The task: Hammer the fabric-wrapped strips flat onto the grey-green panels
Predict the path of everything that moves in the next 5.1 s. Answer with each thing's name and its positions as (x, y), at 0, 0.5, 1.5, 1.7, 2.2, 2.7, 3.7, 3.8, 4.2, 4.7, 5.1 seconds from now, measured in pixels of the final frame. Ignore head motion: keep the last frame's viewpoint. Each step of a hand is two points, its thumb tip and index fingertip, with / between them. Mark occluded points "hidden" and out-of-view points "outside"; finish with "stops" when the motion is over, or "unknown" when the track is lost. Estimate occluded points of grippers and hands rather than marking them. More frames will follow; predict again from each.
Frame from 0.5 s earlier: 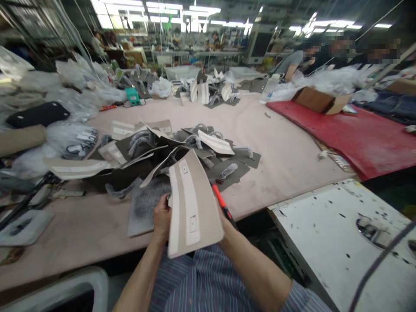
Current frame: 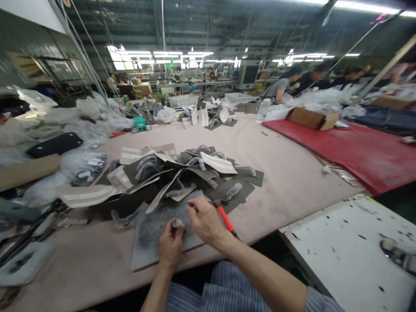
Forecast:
claw hammer with red and black handle: (228, 224) (228, 224) (228, 224) (228, 224) (228, 224) (228, 224) (238, 215) (240, 208) (253, 196) (235, 221) (234, 226)
cylindrical metal punch: (176, 225) (177, 224) (195, 215) (195, 216) (191, 219) (192, 219) (198, 223) stops
grey-green panel with wrapped handle: (233, 192) (233, 191) (213, 260) (212, 261) (208, 258) stops
left hand: (183, 227)/(179, 222) (183, 226)/(178, 221) (202, 218)/(199, 215) (202, 218)/(199, 215) (197, 221)/(194, 218) (198, 221)/(195, 218) (200, 227)/(200, 221) stops
right hand: (190, 209)/(186, 206) (232, 184)/(237, 179) (214, 268)/(204, 250) (212, 272)/(202, 251) (208, 268)/(198, 251) (222, 246)/(219, 230) (236, 220)/(239, 230) (239, 221)/(245, 230) (251, 213)/(252, 219) (241, 227)/(246, 235) (239, 233)/(244, 240)

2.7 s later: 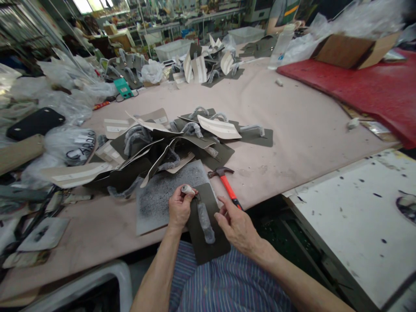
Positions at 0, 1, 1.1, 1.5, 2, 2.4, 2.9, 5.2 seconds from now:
claw hammer with red and black handle: (234, 199) (236, 186) (238, 180) (254, 167) (230, 194) (228, 199) (242, 191) (242, 191)
cylindrical metal punch: (188, 190) (195, 193) (194, 193) (194, 192) (195, 194) (195, 193) (194, 193) (174, 194)
left hand: (193, 192)/(191, 189) (196, 196)/(197, 191) (196, 196)/(197, 191) (195, 197)/(198, 192) (196, 197)/(198, 193) (196, 197)/(198, 192) (197, 197)/(197, 192) (180, 194)/(177, 190)
right hand: (219, 214)/(217, 198) (234, 189)/(238, 199) (237, 192)/(243, 200) (251, 185)/(252, 191) (239, 196)/(245, 203) (237, 202)/(242, 208) (224, 200)/(229, 185) unknown

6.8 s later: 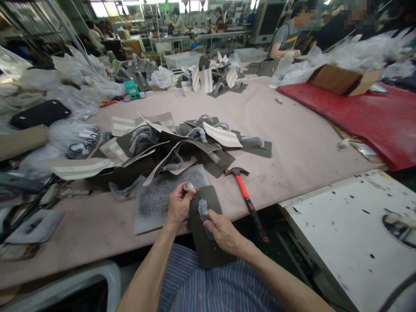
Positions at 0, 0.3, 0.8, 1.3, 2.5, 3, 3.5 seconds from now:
claw hammer with red and black handle: (248, 200) (248, 200) (248, 200) (252, 201) (239, 197) (242, 190) (251, 201)
cylindrical metal punch: (188, 187) (195, 187) (197, 188) (199, 188) (200, 193) stops
left hand: (195, 190)/(192, 186) (200, 190)/(199, 188) (201, 192)/(201, 189) (202, 191)/(202, 190) (202, 195)/(204, 194) stops
right hand: (206, 222)/(209, 225) (209, 221)/(212, 225) (234, 206)/(236, 203) (243, 204)/(246, 201) (242, 200)/(249, 206) (245, 198)/(250, 206) (215, 214)/(216, 200)

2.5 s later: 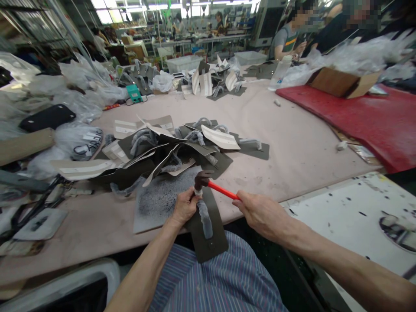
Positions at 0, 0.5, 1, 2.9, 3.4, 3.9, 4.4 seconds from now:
claw hammer with red and black handle: (230, 195) (236, 189) (246, 200) stops
cylindrical metal punch: (198, 192) (198, 191) (198, 191) (177, 190) (177, 191) (172, 191) (184, 189)
left hand: (199, 194)/(201, 193) (199, 194)/(202, 192) (201, 193)/(201, 191) (182, 191)/(180, 188) (182, 192)/(180, 189) (177, 190)/(176, 189) (189, 191)/(188, 188)
right hand: (235, 198)/(241, 205) (240, 197)/(245, 204) (211, 213)/(212, 199) unknown

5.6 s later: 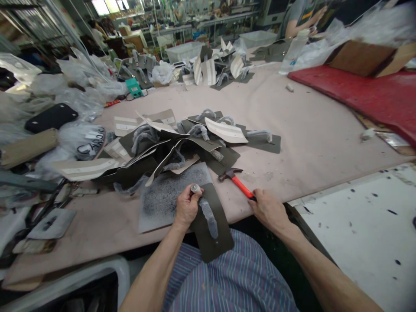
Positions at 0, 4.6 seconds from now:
claw hammer with red and black handle: (249, 194) (263, 194)
left hand: (199, 192)/(200, 190) (176, 194)/(179, 193)
right hand: (252, 200)/(256, 197) (154, 196)/(152, 186)

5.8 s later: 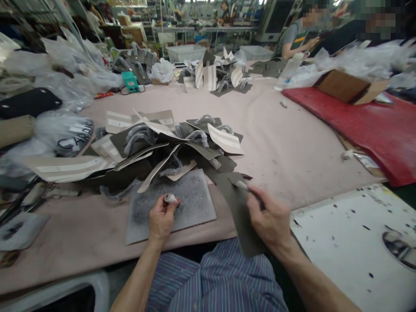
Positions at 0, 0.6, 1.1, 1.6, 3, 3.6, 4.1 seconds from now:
claw hammer with red and black handle: (261, 208) (261, 208) (261, 208) (261, 208) (256, 214) (239, 204) (268, 183)
cylindrical metal punch: (170, 199) (169, 201) (170, 201) (193, 192) (199, 194) stops
grey-green panel with wrapped handle: (246, 212) (229, 223) (211, 239) (210, 232) stops
left hand: (176, 201)/(172, 198) (176, 203)/(172, 198) (178, 200)/(175, 198) (199, 196)/(197, 193) (200, 199)/(204, 196) stops
right hand: (251, 194)/(249, 186) (233, 215)/(231, 206) (212, 233)/(209, 222) (204, 229)/(205, 217) (249, 205)/(247, 210) (240, 209)/(245, 214) (257, 201)/(257, 207)

